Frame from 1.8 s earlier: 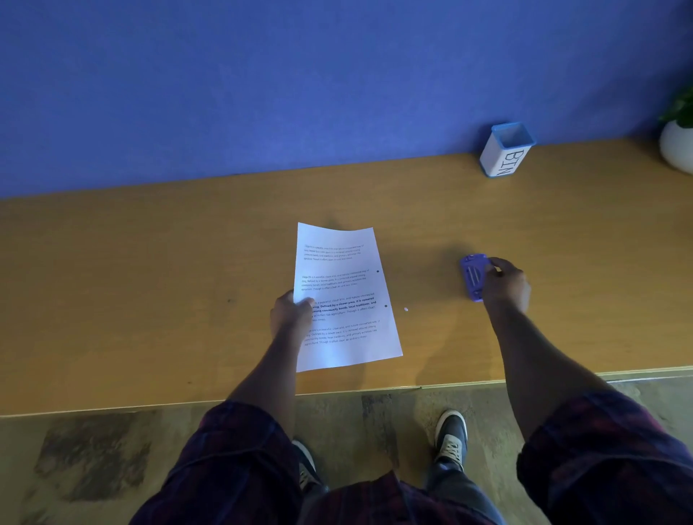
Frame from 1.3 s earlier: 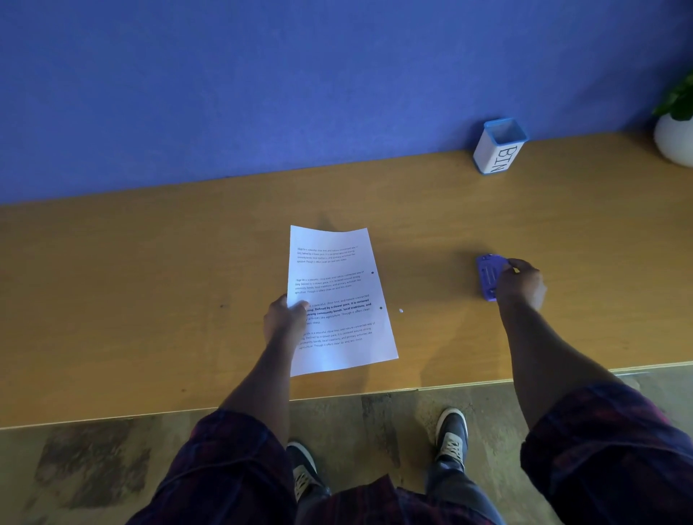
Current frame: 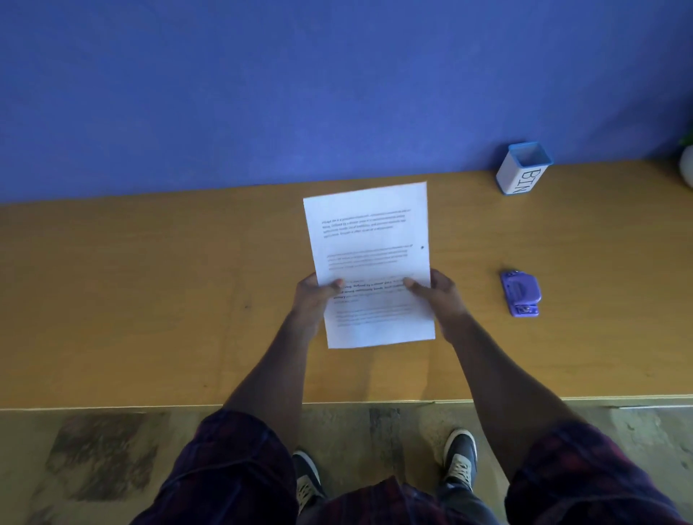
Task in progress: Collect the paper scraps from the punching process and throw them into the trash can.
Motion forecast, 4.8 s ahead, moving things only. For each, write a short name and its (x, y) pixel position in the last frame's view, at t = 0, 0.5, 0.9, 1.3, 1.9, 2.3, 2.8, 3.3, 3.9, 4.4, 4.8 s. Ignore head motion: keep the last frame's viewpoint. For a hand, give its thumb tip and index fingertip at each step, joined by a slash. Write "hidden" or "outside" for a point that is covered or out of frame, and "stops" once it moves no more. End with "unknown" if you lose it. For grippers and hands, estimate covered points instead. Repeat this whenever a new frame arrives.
stack of printed white paper: (374, 268) (396, 274) (394, 298) (391, 295) (386, 290) (352, 255) (307, 248) (294, 236) (280, 225) stops
left hand: (347, 285)/(345, 274) (372, 296)/(369, 272) (371, 301)/(359, 289) unknown
right hand: (404, 282)/(407, 276) (426, 302)/(425, 285) (422, 307)/(430, 298) unknown

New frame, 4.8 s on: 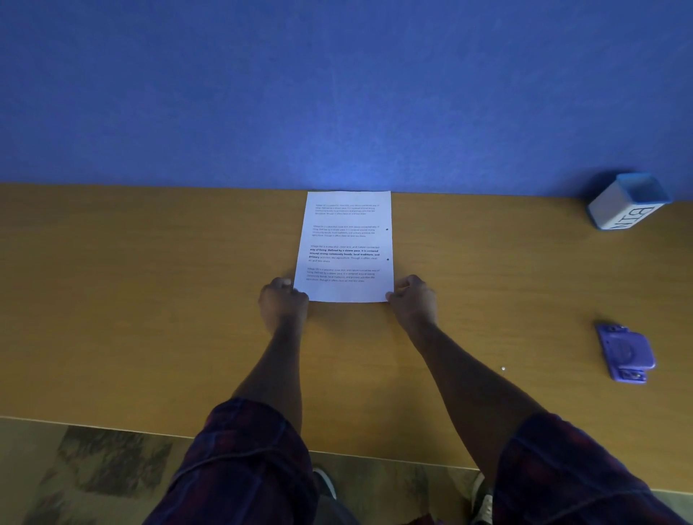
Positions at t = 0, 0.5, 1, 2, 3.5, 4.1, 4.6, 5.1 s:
left hand: (291, 296)/(291, 282) (321, 305)/(303, 279) (323, 305)/(302, 277) (436, 368)/(437, 363) (492, 359)/(496, 362) (505, 360)/(511, 357) (558, 299)/(557, 294) (633, 215)/(629, 219)
right hand: (392, 297)/(398, 289) (378, 308)/(378, 282) (374, 312)/(378, 282) (485, 380)/(481, 376) (525, 385)/(517, 378) (529, 380)/(520, 373) (582, 309)/(572, 299) (651, 231)/(646, 226)

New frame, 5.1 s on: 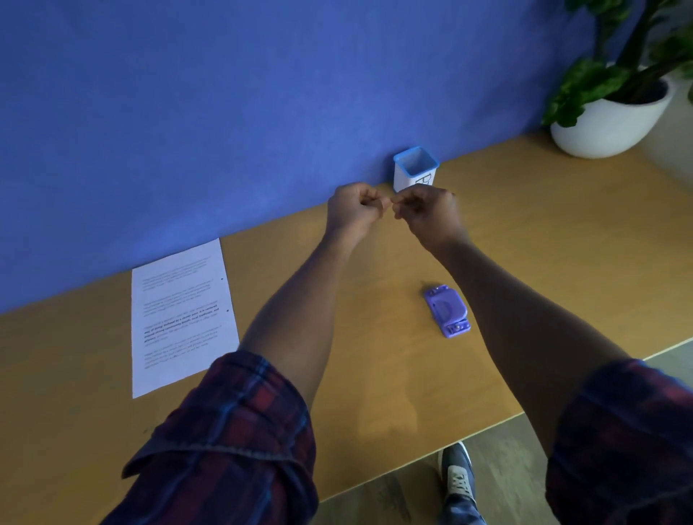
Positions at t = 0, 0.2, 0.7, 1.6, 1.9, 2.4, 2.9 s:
left hand: (383, 200)/(383, 204) (388, 184)/(391, 184) (405, 157)/(410, 155) (412, 161)/(414, 157) (409, 158)/(413, 153) (404, 158)/(410, 154) (401, 160)/(404, 161)
right hand: (403, 208)/(397, 205) (424, 188)/(418, 187) (450, 154)/(442, 151) (439, 146)/(431, 141) (441, 143)/(433, 136) (434, 146)/(427, 139) (430, 152)/(424, 153)

